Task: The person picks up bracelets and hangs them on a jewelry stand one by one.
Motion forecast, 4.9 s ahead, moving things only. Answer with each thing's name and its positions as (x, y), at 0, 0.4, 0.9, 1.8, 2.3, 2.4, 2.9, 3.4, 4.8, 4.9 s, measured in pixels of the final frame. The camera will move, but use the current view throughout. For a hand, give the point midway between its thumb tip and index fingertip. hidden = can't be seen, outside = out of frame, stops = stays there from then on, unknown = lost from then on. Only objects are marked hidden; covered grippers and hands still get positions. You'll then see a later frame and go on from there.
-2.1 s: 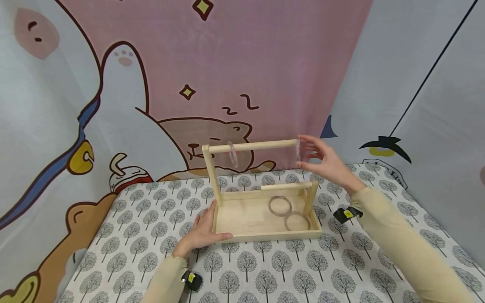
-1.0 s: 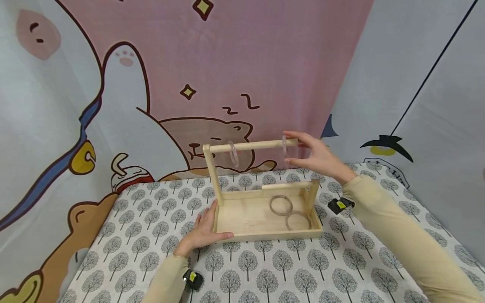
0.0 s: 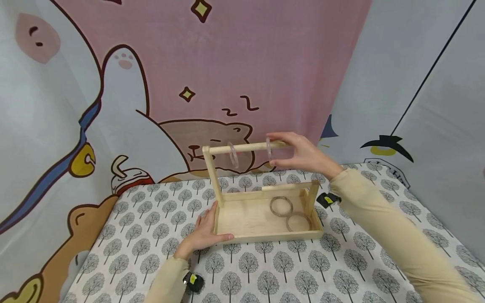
translucent pink bangle: (269, 150) (265, 150) (262, 153) (256, 154) stops
right hand: (275, 150) (270, 151) (267, 152) (284, 144) (302, 153) (302, 157) (313, 171) (317, 183) (318, 210) (318, 211)

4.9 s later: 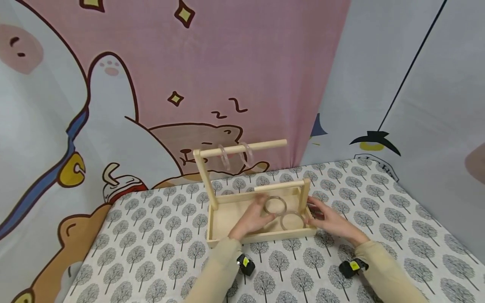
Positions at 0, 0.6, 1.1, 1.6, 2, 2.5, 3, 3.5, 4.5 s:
translucent pink bangle: (275, 206) (275, 206) (274, 207) (275, 207) (274, 207) (271, 210) (263, 215) (257, 218) (253, 218)
left hand: (280, 205) (281, 208) (279, 208) (279, 208) (279, 209) (276, 212) (269, 216) (263, 217) (263, 215)

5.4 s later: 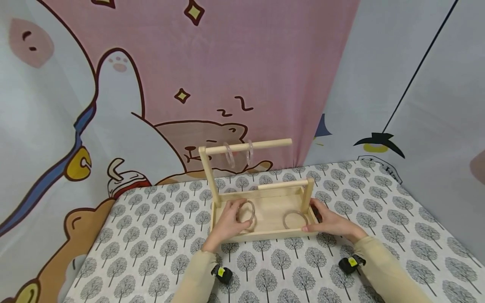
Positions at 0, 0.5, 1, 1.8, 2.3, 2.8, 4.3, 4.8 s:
translucent pink bangle: (245, 212) (244, 209) (246, 203) (257, 195) (262, 191) (270, 188) (287, 187) (291, 188)
left hand: (254, 211) (253, 208) (254, 203) (262, 194) (268, 189) (275, 186) (294, 187) (297, 189)

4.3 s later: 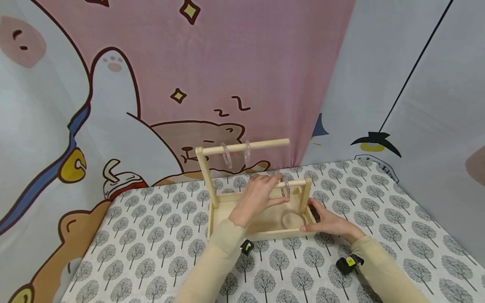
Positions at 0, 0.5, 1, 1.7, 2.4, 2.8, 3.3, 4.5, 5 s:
left hand: (292, 187) (295, 189) (292, 186) (278, 183) (260, 185) (258, 195) (267, 203) (287, 213) (295, 218)

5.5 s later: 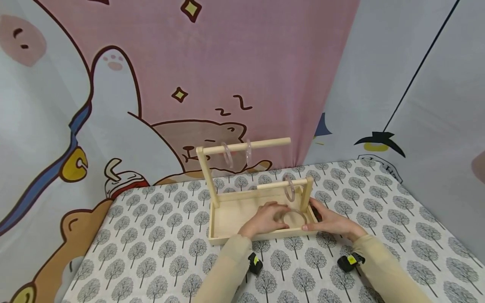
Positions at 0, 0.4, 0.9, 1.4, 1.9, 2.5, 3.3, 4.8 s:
translucent pink bangle: (293, 219) (289, 219) (276, 220) (265, 221) (266, 221) (257, 219) (252, 216) (246, 200)
left hand: (296, 219) (293, 218) (279, 219) (272, 219) (276, 220) (267, 219) (262, 214) (254, 197)

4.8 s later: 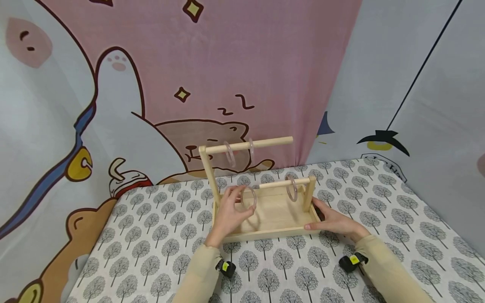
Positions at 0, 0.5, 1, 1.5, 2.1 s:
translucent pink bangle: (249, 199) (251, 192) (261, 189) (269, 189) (277, 189)
left hand: (256, 196) (257, 191) (267, 188) (275, 188) (283, 187)

